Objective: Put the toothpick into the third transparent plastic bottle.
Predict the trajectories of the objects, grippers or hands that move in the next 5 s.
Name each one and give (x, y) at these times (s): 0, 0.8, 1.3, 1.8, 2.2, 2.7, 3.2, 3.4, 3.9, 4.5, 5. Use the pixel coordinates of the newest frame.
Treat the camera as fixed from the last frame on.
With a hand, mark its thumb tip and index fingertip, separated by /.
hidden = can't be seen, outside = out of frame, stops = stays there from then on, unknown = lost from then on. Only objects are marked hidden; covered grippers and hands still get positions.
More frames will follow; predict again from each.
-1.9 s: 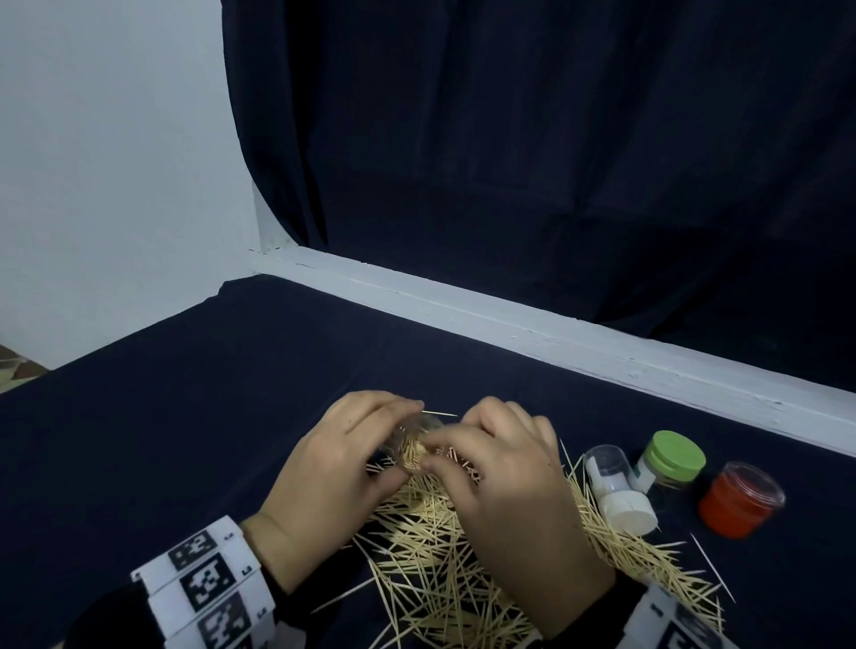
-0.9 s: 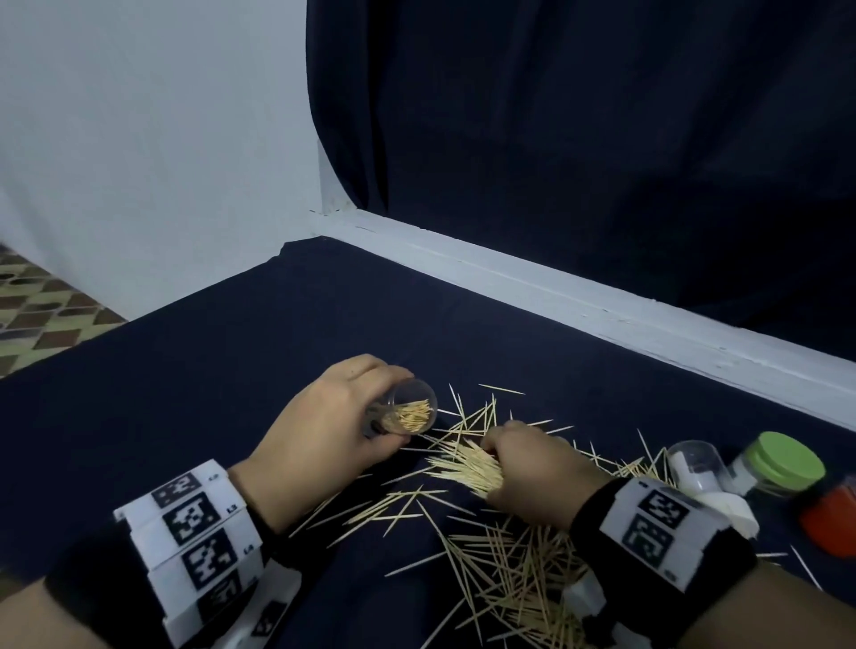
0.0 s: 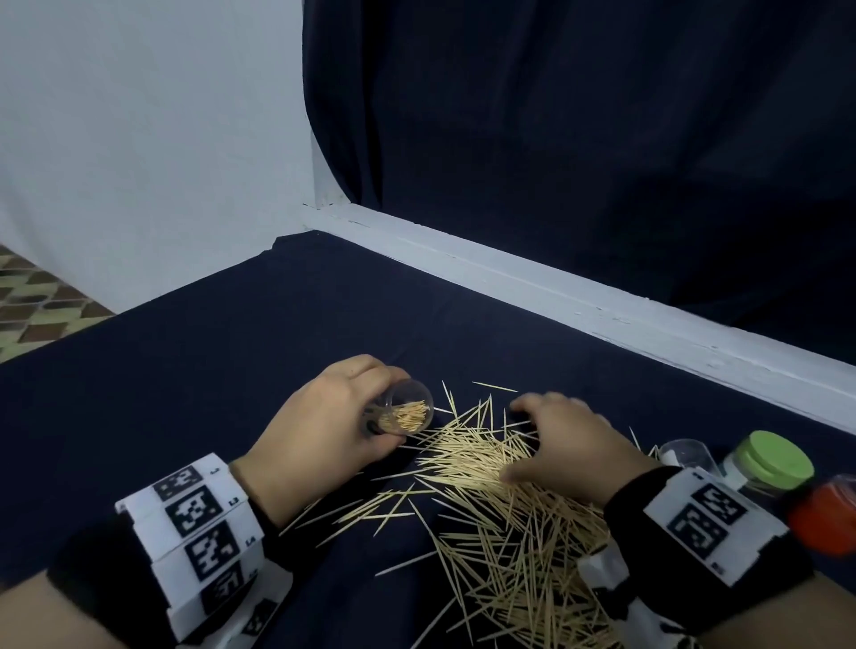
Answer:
open transparent plastic bottle: (400, 408) (406, 413) (406, 417) (407, 420) (474, 431) (494, 434) (508, 443) (519, 442) (522, 438) (537, 437) (547, 439)
bunch of toothpicks: (468, 459) (463, 466) (460, 464) (506, 430) (570, 436) (577, 446) (577, 453) (563, 450) (596, 441) (611, 441) (602, 446)
left hand: (403, 438)/(414, 381) (412, 434)/(423, 383) (414, 439)/(427, 389) (415, 441)/(432, 398) (477, 465)/(493, 407) (508, 469)/(523, 411) (510, 484)/(535, 417) (547, 488)/(550, 409) (556, 480)/(561, 406) (566, 480)/(580, 409) (571, 480)/(577, 410)
right hand: (490, 472)/(503, 398) (456, 502)/(475, 440) (482, 484)/(482, 460) (525, 448)/(526, 445) (576, 455)/(590, 453) (618, 448)/(602, 451) (616, 446)/(590, 438) (593, 431)/(567, 418) (569, 478)/(575, 389) (601, 508)/(617, 403) (622, 442)/(666, 407)

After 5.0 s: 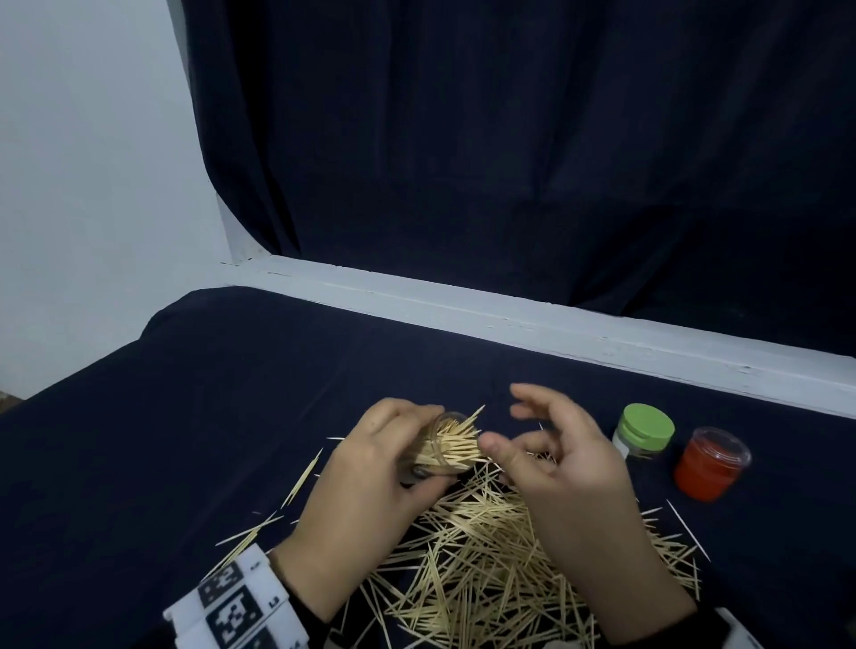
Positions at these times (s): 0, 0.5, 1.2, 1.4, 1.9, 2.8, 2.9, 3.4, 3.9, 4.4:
open transparent plastic bottle: (428, 447) (431, 438) (435, 444) (440, 443) (428, 450) (396, 465) (400, 465) (402, 473) (409, 476) (406, 484)
bunch of toothpicks: hidden hidden hidden hidden hidden (472, 511) (474, 512) (478, 472) (429, 470) (421, 482)
left hand: (454, 480)/(450, 415) (446, 472)/(439, 404) (461, 474)/(458, 412) (458, 472)/(449, 407) (452, 480)/(447, 416) (409, 493)/(411, 433) (411, 496)/(414, 438) (415, 497)/(422, 444) (424, 507)/(430, 449) (423, 497)/(417, 471)
right hand: (479, 436)/(501, 399) (462, 465)/(460, 442) (456, 458)/(434, 449) (471, 443)/(465, 429) (458, 450)/(446, 433) (492, 542)/(486, 493) (495, 534)/(489, 496) (507, 483)/(499, 480) (465, 450)/(450, 444) (453, 464)/(388, 400)

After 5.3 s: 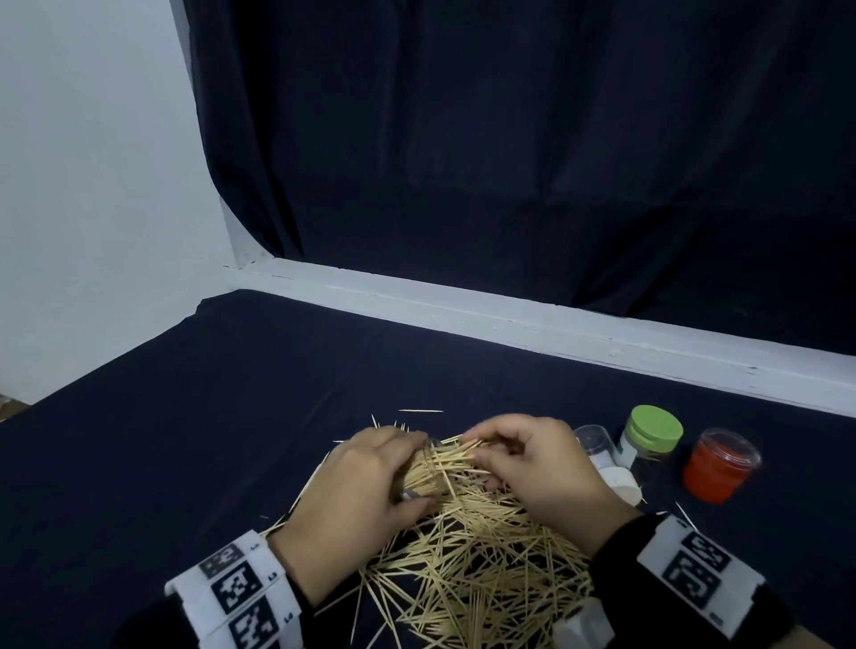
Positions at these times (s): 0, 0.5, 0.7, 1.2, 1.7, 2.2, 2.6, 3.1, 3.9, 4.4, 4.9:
open transparent plastic bottle: (415, 475) (413, 459) (419, 461) (426, 457) (425, 456) (418, 452) (416, 450) (415, 453) (414, 453) (411, 454) (304, 457)
bunch of toothpicks: (448, 464) (434, 452) (431, 457) (441, 451) (437, 451) (430, 450) hidden hidden hidden hidden hidden
left hand: (445, 501)/(441, 437) (438, 493)/(429, 426) (445, 499)/(441, 433) (445, 496)/(438, 427) (440, 497)/(433, 428) (440, 487)/(432, 421) (423, 483)/(423, 420) (434, 477)/(428, 418) (430, 480)/(430, 420) (433, 482)/(427, 420) (332, 499)/(327, 428)
right hand: (465, 453)/(454, 438) (414, 523)/(408, 427) (445, 457)/(428, 450) (450, 477)/(444, 442) (454, 442)/(454, 407) (436, 452)/(424, 436) (443, 437)/(430, 438) (415, 463)/(414, 431) (417, 457)/(400, 444) (416, 460)/(398, 463) (520, 435)/(510, 413)

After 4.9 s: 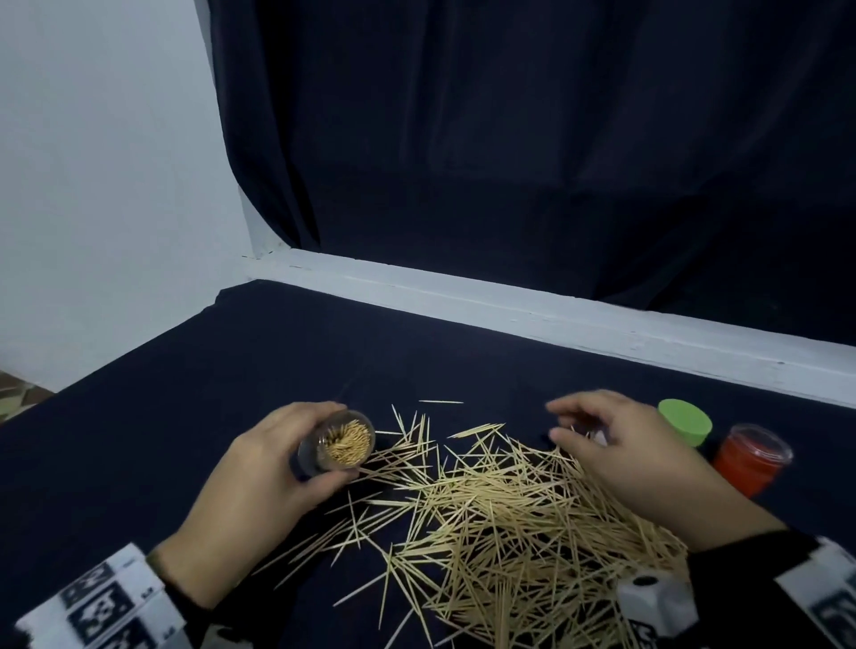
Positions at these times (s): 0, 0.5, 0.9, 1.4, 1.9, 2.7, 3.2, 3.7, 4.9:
open transparent plastic bottle: (333, 444) (397, 447) (402, 454) (404, 460) (390, 443) (436, 425) (440, 426) (440, 410) (437, 400)
bunch of toothpicks: hidden (497, 488) (480, 487) (476, 490) (472, 466) (458, 429) (468, 426) (473, 408) (466, 397)
left hand: (361, 487)/(356, 416) (406, 494)/(419, 429) (412, 497)/(422, 433) (418, 504)/(424, 436) (402, 487)/(406, 435) (436, 450)/(467, 392) (455, 444)/(475, 378) (455, 433)/(465, 366) (457, 428)/(458, 360)
right hand: (548, 427)/(537, 404) (483, 511)/(516, 450) (488, 518)/(501, 476) (503, 491)/(497, 471) (519, 468)/(503, 461) (501, 428)/(493, 420) (464, 450)/(470, 341) (491, 420)/(482, 360) (493, 399)/(477, 383)

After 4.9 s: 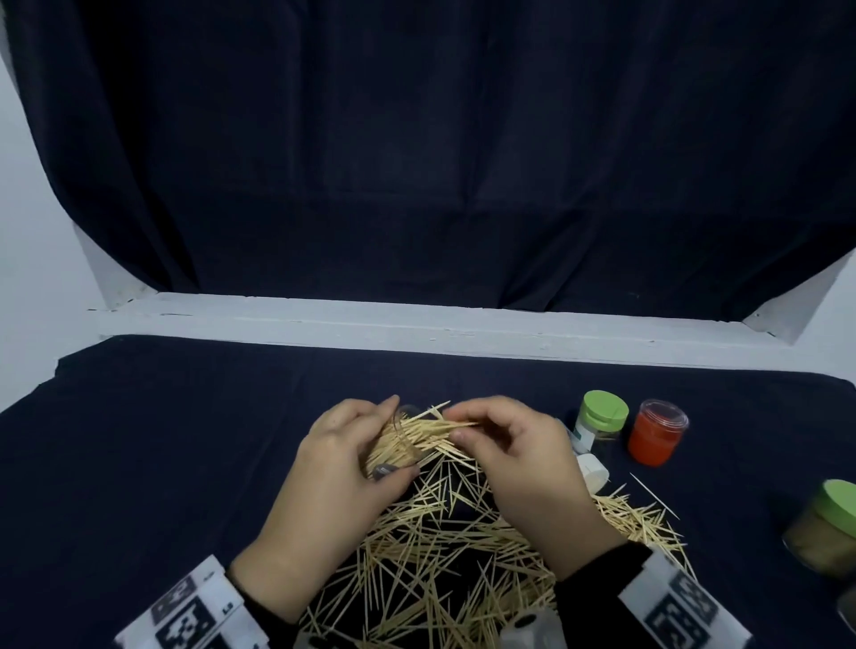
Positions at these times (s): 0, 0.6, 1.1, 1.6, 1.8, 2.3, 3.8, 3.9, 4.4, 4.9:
open transparent plastic bottle: (391, 444) (389, 448) (399, 451) (403, 445) (401, 446) (404, 452) (401, 432) (400, 432) (424, 436) (431, 439)
left hand: (418, 470)/(405, 396) (420, 475)/(405, 400) (419, 480)/(422, 408) (431, 477)/(426, 409) (430, 476)/(423, 409) (439, 482)/(428, 416) (434, 461)/(430, 403) (434, 460)/(427, 404) (461, 472)/(445, 408) (461, 474)/(447, 404)
right hand: (451, 431)/(436, 418) (453, 417)/(440, 385) (437, 421)/(419, 419) (440, 400)/(431, 387) (448, 379)/(443, 354) (435, 424)/(420, 408) (416, 434)/(402, 429) (422, 429)/(407, 419) (432, 440)/(444, 400) (477, 410)/(465, 388)

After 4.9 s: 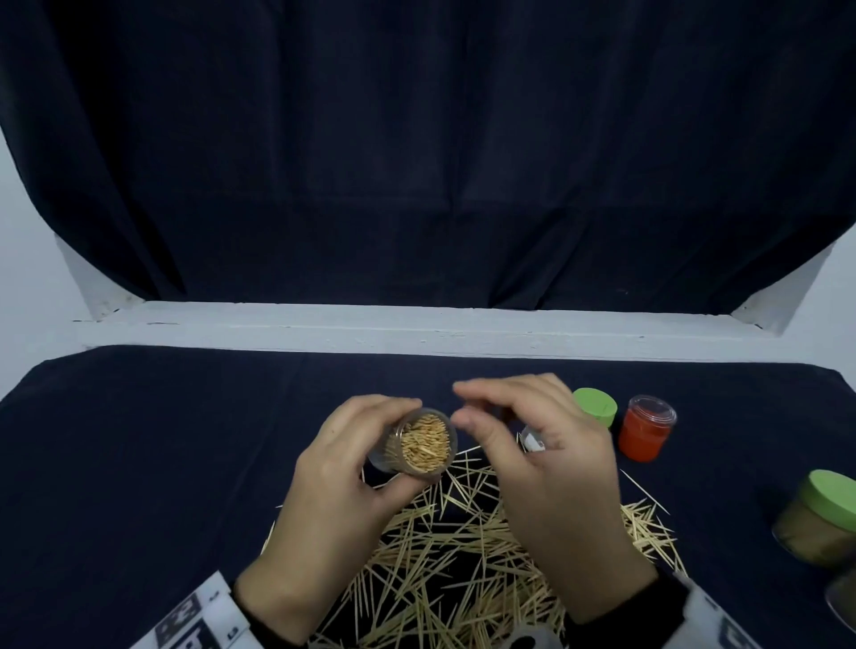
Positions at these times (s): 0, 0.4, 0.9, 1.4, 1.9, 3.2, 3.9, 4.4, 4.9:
open transparent plastic bottle: (415, 443) (419, 444) (418, 443) (418, 447) (272, 467) (281, 531) (301, 539) (308, 539) (324, 554)
bunch of toothpicks: hidden hidden hidden hidden hidden (387, 574) (379, 566) (374, 506) (348, 539)
left hand: (446, 477)/(429, 408) (451, 476)/(432, 407) (448, 468)/(438, 407) (452, 478)/(443, 419) (309, 515)/(286, 437) (307, 563)/(287, 497) (326, 572)/(311, 501) (326, 574)/(314, 502) (341, 595)/(342, 514)
right hand: (457, 413)/(444, 391) (444, 418)/(440, 414) (420, 434)/(421, 430) (415, 457)/(430, 459) (443, 488)/(423, 421) (399, 600)/(389, 545) (401, 574)/(398, 544) (399, 509)/(415, 517) (370, 519)/(355, 505)

